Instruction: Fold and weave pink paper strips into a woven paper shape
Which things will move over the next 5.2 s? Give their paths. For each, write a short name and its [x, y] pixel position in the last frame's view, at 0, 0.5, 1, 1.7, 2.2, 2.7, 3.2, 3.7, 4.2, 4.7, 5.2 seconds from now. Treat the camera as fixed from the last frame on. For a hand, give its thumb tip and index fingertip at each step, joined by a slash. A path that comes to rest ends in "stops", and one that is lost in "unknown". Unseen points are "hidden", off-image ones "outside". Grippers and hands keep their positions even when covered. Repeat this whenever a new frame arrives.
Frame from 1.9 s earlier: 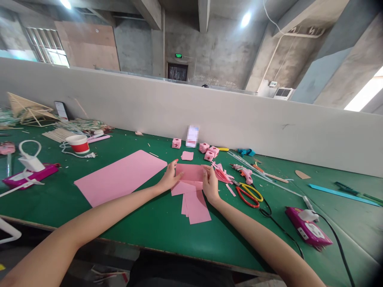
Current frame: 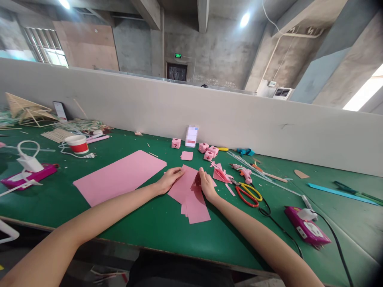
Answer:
folded pink paper: [184, 183] [182, 188] [181, 189] [183, 188] [184, 188] [184, 188] [185, 187] [182, 191] [178, 192] [179, 195] [184, 191]
left hand: [187, 169]/[188, 171] [189, 174]/[188, 175] [191, 177]/[190, 176] [189, 175]/[188, 172] [190, 175]/[188, 173] [190, 176]/[189, 172] [189, 178]/[191, 172] [188, 182]/[192, 173] [188, 185]/[193, 176] stops
right hand: [201, 168]/[196, 182] [190, 176]/[191, 183] [185, 181]/[189, 188] [190, 175]/[192, 183] [189, 176]/[192, 183] [192, 173]/[194, 180] [194, 175]/[195, 176] [192, 187]/[191, 188] [187, 190]/[186, 196] [189, 206]/[180, 200] [192, 196]/[188, 196]

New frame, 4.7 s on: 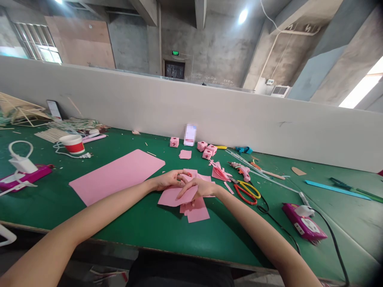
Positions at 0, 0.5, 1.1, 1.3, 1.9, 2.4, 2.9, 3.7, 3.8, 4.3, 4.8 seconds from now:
folded pink paper: [178, 195] [182, 190] [182, 182] [182, 182] [184, 180] [184, 180] [184, 180] [183, 180] stops
left hand: [186, 186]/[192, 177] [187, 185]/[193, 175] [187, 177]/[187, 170] [186, 173]/[185, 169] [187, 176]/[185, 169] [187, 175]/[185, 170] [187, 175]/[185, 171] [186, 173]/[184, 170] stops
right hand: [187, 205]/[179, 199] [190, 195]/[186, 195] [187, 181]/[185, 174] [186, 178]/[187, 174] [189, 177]/[191, 175] [189, 176]/[193, 174] [191, 170]/[192, 177] [191, 172]/[191, 175] [193, 170]/[191, 175] [193, 170]/[193, 173] [194, 170]/[195, 173]

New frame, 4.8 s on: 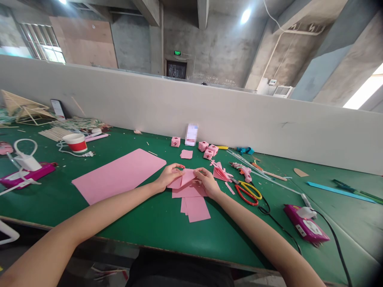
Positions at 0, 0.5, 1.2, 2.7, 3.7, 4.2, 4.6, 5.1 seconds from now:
right hand: [195, 170]/[196, 173] [194, 171]/[198, 175] [191, 175]/[192, 177] [191, 174]/[192, 177] [190, 175]/[188, 176] [189, 176]/[188, 177] [189, 176]/[187, 177] [188, 179]/[184, 176]

